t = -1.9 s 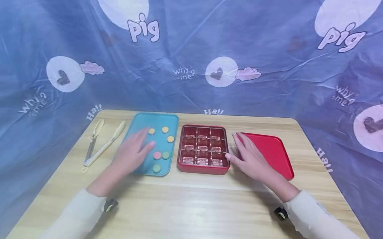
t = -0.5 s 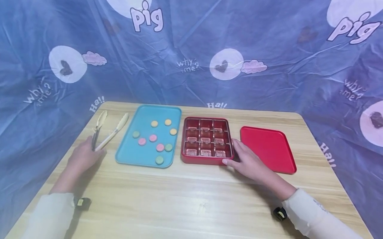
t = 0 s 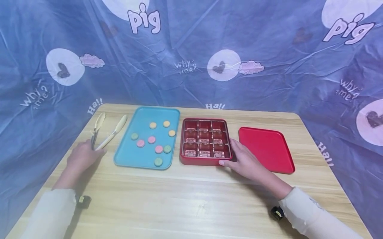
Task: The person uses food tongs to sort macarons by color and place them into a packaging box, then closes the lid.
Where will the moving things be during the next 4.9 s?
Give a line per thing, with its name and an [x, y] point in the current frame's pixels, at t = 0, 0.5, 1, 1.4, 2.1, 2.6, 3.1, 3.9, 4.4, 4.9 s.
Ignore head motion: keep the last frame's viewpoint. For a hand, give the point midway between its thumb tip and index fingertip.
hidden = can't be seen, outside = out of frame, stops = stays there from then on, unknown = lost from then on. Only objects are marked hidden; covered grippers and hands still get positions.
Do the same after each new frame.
cream-tipped metal food tongs: [101, 136] [102, 136] [101, 136] [100, 137] [107, 134] [117, 136] [122, 136] [125, 135] stops
left hand: [98, 147] [101, 142] [98, 141] [98, 140] [104, 136] [116, 138] [119, 139] [124, 137] stops

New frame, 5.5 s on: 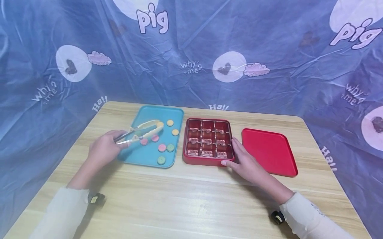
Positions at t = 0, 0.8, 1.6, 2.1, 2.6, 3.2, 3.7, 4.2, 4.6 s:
cream-tipped metal food tongs: [131, 135] [147, 145] [159, 151] [158, 150] [152, 146] [145, 140] stops
yellow macaron: [160, 125] [181, 136] [193, 146] [194, 153] stops
left hand: [129, 138] [145, 146] [157, 151] [157, 150] [149, 146] [143, 140] stops

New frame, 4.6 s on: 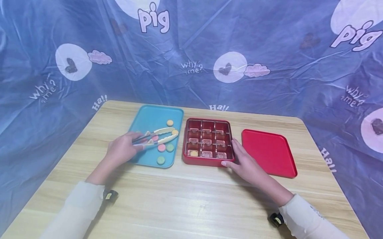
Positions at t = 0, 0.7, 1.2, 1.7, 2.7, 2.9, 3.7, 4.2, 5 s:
cream-tipped metal food tongs: [147, 139] [149, 136] [157, 137] [162, 138] [161, 138] [159, 137] [148, 131] [143, 130] [144, 130]
yellow macaron: [175, 132] [180, 129] [190, 131] [194, 133] [192, 141] stops
left hand: [145, 140] [148, 138] [155, 139] [164, 140] [162, 138] [159, 137] [146, 133] [144, 131] [143, 131]

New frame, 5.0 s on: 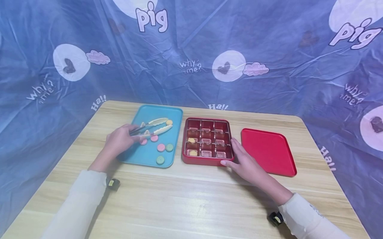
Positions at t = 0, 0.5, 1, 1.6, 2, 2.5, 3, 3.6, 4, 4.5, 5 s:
cream-tipped metal food tongs: [143, 129] [144, 130] [144, 130] [146, 127] [151, 126] [158, 124] [163, 125] stops
yellow macaron: [169, 122] [169, 123] [170, 123] [174, 120] [180, 118] [188, 119] [192, 120] [194, 121] [191, 128] stops
left hand: [142, 131] [143, 132] [144, 132] [145, 130] [149, 128] [156, 127] [161, 128] [163, 128] [164, 128] [163, 127] [162, 125]

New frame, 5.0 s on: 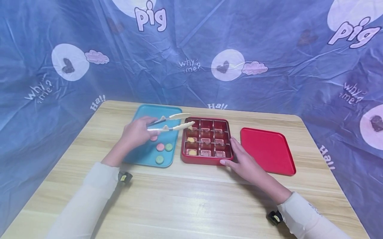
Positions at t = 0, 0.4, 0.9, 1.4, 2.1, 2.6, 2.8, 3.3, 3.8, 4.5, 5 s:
cream-tipped metal food tongs: [162, 123] [162, 123] [164, 118] [164, 111] [168, 109] [164, 114] [163, 115] [168, 105] [174, 101] [184, 100] [186, 100]
left hand: [161, 125] [160, 123] [162, 118] [165, 109] [168, 108] [164, 114] [162, 114] [170, 103] [175, 95] [189, 96] [192, 97]

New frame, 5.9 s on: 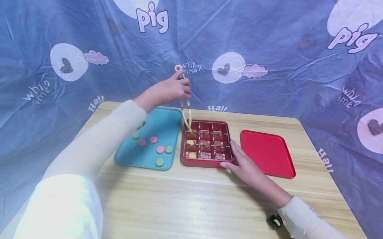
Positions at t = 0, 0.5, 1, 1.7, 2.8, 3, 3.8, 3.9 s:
cream-tipped metal food tongs: [184, 101] [189, 101] [188, 101] [188, 102] [183, 101] [179, 100] [178, 110] [178, 111]
left hand: [189, 94] [196, 95] [193, 95] [193, 96] [186, 97] [182, 97] [179, 109] [178, 112]

